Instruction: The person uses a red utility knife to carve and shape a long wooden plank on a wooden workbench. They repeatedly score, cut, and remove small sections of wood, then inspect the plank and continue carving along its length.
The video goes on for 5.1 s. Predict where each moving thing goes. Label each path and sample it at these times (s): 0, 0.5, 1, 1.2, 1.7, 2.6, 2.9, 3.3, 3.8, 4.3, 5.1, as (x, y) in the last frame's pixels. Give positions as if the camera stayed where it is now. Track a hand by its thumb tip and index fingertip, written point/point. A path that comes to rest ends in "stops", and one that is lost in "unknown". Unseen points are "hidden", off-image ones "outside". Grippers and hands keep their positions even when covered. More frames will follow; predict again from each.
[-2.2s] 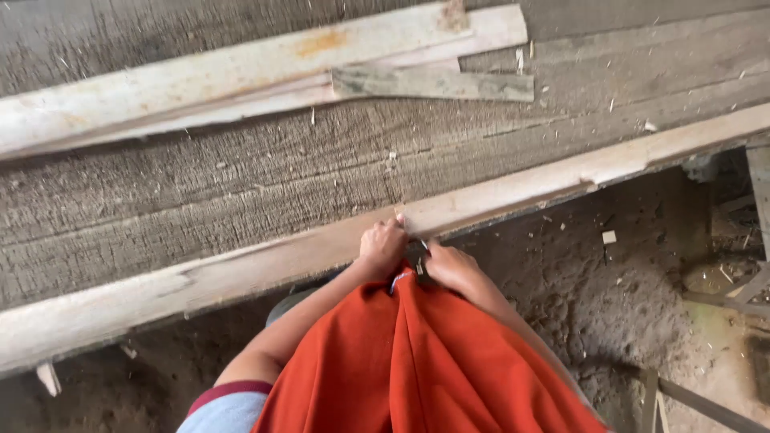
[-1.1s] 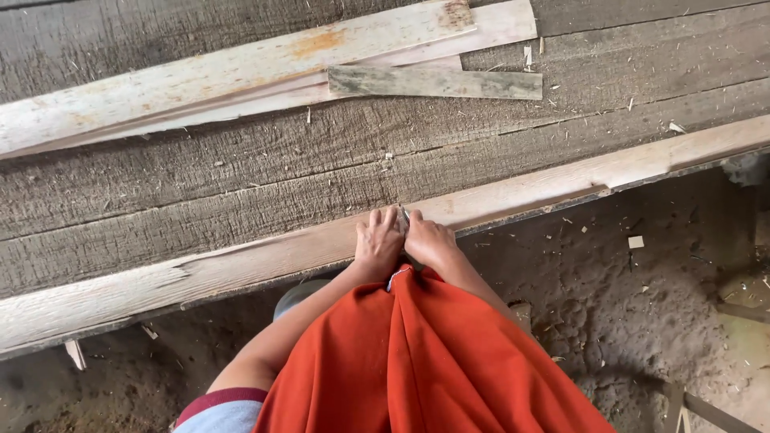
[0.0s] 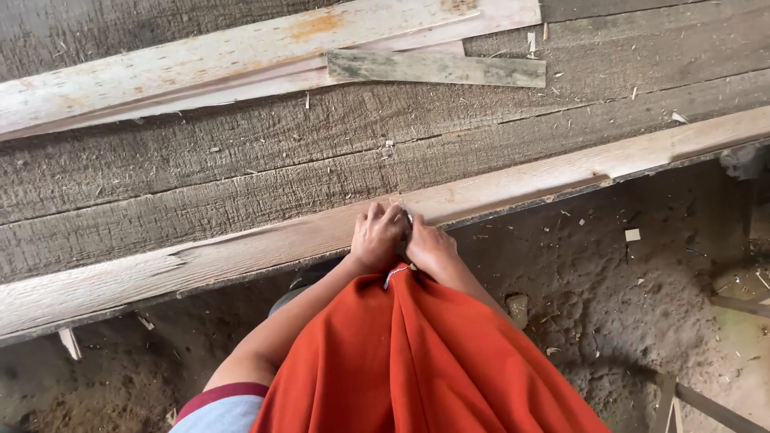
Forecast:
red utility knife: (409, 220) (411, 223) (416, 238) (413, 236) (446, 202) (424, 158) (426, 158) (421, 155) (422, 153) (427, 166) (406, 193)
long pale wood strip with a knot: (596, 162) (596, 162) (596, 162) (596, 162) (596, 162) (602, 155) (604, 155) (604, 150) (603, 146) (594, 141) (593, 133)
left hand: (399, 230)/(400, 219) (401, 230)/(402, 226) (399, 232)/(400, 230) (399, 231)/(399, 229) (400, 230)/(399, 217) (412, 208)/(408, 214) (414, 208)/(411, 216) (410, 201)/(398, 207) (403, 194)/(403, 202) (382, 175)/(383, 157) (405, 179)/(406, 156)
right hand: (417, 235)/(419, 223) (422, 242)/(420, 230) (422, 253)/(423, 248) (416, 246)/(422, 244) (442, 215)/(443, 200) (420, 181)/(421, 174) (420, 183)/(419, 174) (414, 177)/(416, 167) (416, 172)/(417, 164) (416, 171)/(422, 171) (404, 203)/(409, 197)

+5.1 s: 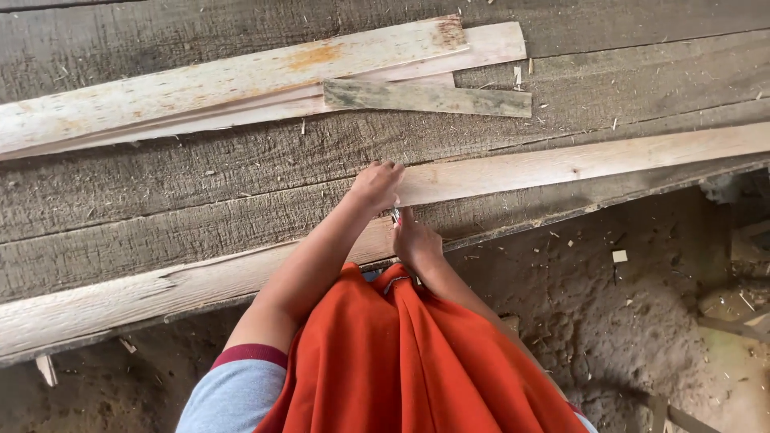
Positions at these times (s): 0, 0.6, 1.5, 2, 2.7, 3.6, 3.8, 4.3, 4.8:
red utility knife: (396, 218) (393, 215) (392, 219) (391, 219) (390, 215) (393, 215) (414, 253) (418, 214) (415, 251)
left hand: (396, 203)/(397, 180) (391, 193)/(399, 180) (388, 190)/(397, 177) (392, 190)/(398, 180) (388, 191)/(396, 179) (388, 199)/(395, 178) (392, 191)/(394, 181) (389, 210)/(384, 199) (392, 208)/(392, 207)
right hand: (395, 228)/(399, 221) (391, 227)/(395, 223) (388, 227)/(397, 223) (389, 229)/(395, 226) (388, 226)/(393, 225) (389, 231)/(394, 226) (402, 225)/(403, 227) (410, 216)/(412, 211) (407, 220)/(401, 209)

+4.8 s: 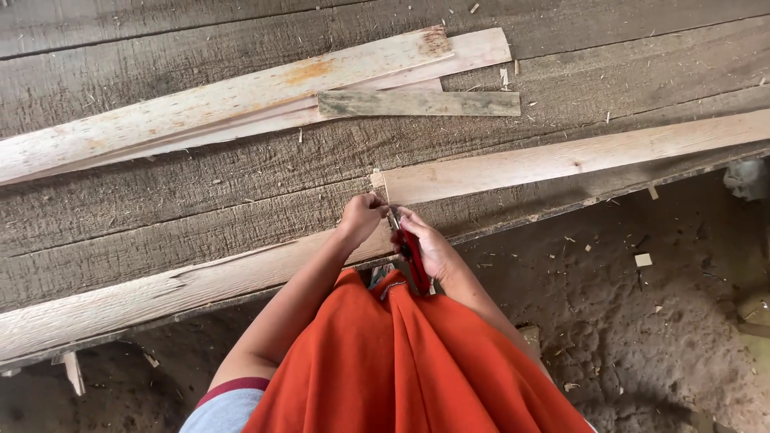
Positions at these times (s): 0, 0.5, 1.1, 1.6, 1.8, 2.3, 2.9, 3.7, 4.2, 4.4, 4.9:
red utility knife: (410, 249) (409, 250) (405, 245) (427, 218) (424, 221) (417, 216) (405, 187) (448, 203) (465, 206) (463, 206) (457, 217)
long pale wood strip with a knot: (575, 155) (575, 155) (575, 155) (568, 156) (567, 156) (565, 158) (564, 155) (574, 174) (570, 183) (576, 183) (576, 181)
small wood chip: hidden hidden hidden hidden (377, 205) (377, 205) (371, 178) (356, 181) stops
left hand: (388, 210)/(388, 209) (388, 210)/(386, 211) (367, 218)/(373, 206) (377, 186)/(371, 178) (379, 183)/(374, 177) (365, 172)/(370, 170) (373, 188)/(376, 181) (413, 238)/(412, 208) (406, 213)/(418, 209) (421, 217)/(430, 212) (419, 217)/(426, 211)
right hand: (401, 219)/(396, 209) (395, 222)/(393, 212) (393, 213)/(389, 206) (407, 215)/(413, 209) (405, 223)/(409, 214) (400, 219)/(405, 208) (397, 191)/(394, 168) (441, 207)/(442, 194) (459, 203)/(458, 191) (457, 205)/(457, 194) (444, 225)/(448, 206)

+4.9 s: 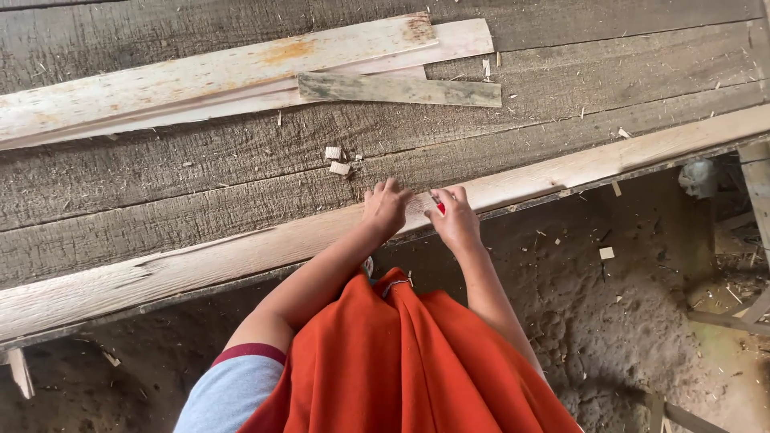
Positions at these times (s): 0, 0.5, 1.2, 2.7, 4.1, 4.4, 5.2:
red utility knife: (440, 207) (396, 213) (394, 216) (434, 199) (418, 211) (408, 212) (399, 196)
long pale wood strip with a knot: (553, 174) (527, 179) (527, 181) (560, 170) (552, 181) stops
left hand: (402, 207)/(409, 202) (348, 226)/(350, 211) (370, 231)/(367, 211) (383, 215)/(378, 200) (377, 229)/(373, 212) stops
right hand: (428, 215)/(432, 196) (384, 232)/(384, 205) (385, 223)/(381, 206) (416, 206)/(421, 183) (408, 222)/(408, 202) (396, 225)/(399, 208) (402, 218)/(397, 199)

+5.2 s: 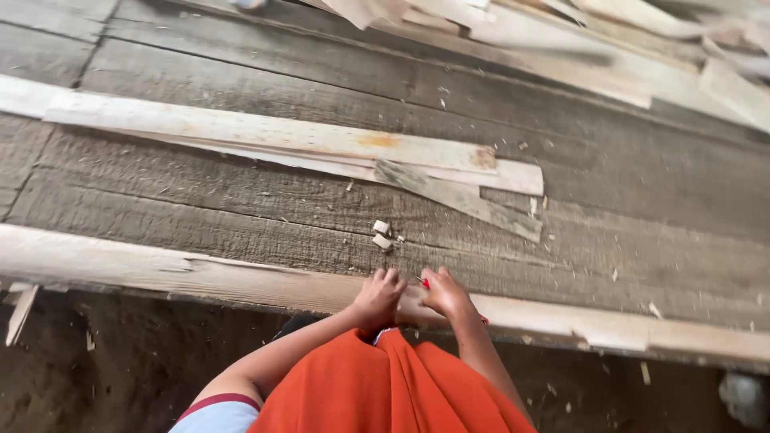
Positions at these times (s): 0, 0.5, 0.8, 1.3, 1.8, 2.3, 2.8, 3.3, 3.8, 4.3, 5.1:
red utility knife: (426, 284) (410, 192) (388, 174) (363, 149) (352, 152) (376, 142) (390, 165) (377, 162) (383, 153) (402, 165) (398, 190)
long pale wood strip with a knot: (575, 325) (528, 307) stops
short grey wood strip: (458, 198) (462, 203) (504, 208) stops
wood strip with orange stain: (271, 132) (271, 132) (276, 140) (264, 145) (292, 210) (84, 181) stops
pale wood strip with brown end: (337, 158) (337, 158) (337, 158) (337, 158) (313, 152) (319, 159) (353, 173) (351, 208) (340, 207) stops
pinkish-white wood strip: (235, 152) (235, 152) (235, 152) (235, 152) (235, 152) (235, 152) (235, 152) (222, 143) (217, 140) (235, 140) (304, 155)
left hand: (395, 307)/(400, 289) (379, 271)/(382, 259) (323, 198)/(321, 191) (309, 181)/(308, 178) (305, 213)/(308, 220) (277, 169)/(277, 167) (297, 161)/(303, 176) (284, 196)/(290, 211) (261, 153)/(272, 171) (277, 147)/(279, 156) (318, 153)/(328, 161)
right hand: (422, 305)/(423, 286) (404, 199)/(412, 171) (389, 181)/(383, 165) (356, 153)/(361, 145) (346, 168)/(346, 131) (365, 156)/(369, 152) (369, 187)/(376, 155) (366, 174)/(369, 148) (382, 152)/(382, 151) (390, 168)/(398, 135) (405, 156)/(410, 163)

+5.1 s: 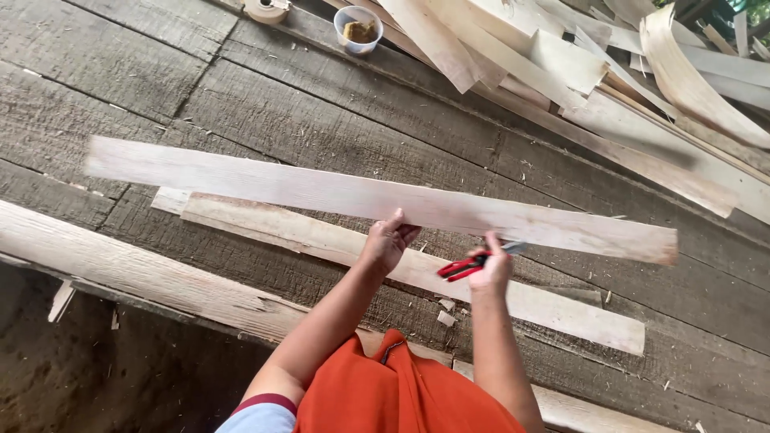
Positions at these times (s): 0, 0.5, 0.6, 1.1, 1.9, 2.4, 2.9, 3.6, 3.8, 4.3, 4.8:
red utility knife: (474, 262) (542, 278) (548, 283) (475, 266) (492, 262) (496, 263) (467, 259) (471, 165) (491, 173) (533, 191) (509, 184)
pinkish-white wood strip: (379, 200) (496, 229) (493, 230) (421, 201) (303, 169) (306, 173) (344, 156) (321, 93) (316, 91) (317, 78) (309, 62)
left hand: (401, 208)/(406, 215) (395, 199)/(399, 202) (406, 204)/(408, 205) (403, 201)/(401, 205) (323, 179)/(315, 186) (326, 184)/(319, 189) (380, 177)/(379, 179) (362, 110)/(331, 107) (361, 124)/(339, 111) (371, 121)/(345, 103) (383, 112)/(360, 90)
right hand: (489, 232)/(492, 239) (580, 262)/(567, 273) (582, 270)/(569, 281) (498, 236)/(498, 245) (517, 231)/(511, 243) (524, 233)/(515, 239) (454, 229)/(455, 231) (462, 166)/(470, 151) (491, 179)/(513, 173) (511, 188)/(535, 190) (502, 158)/(517, 158)

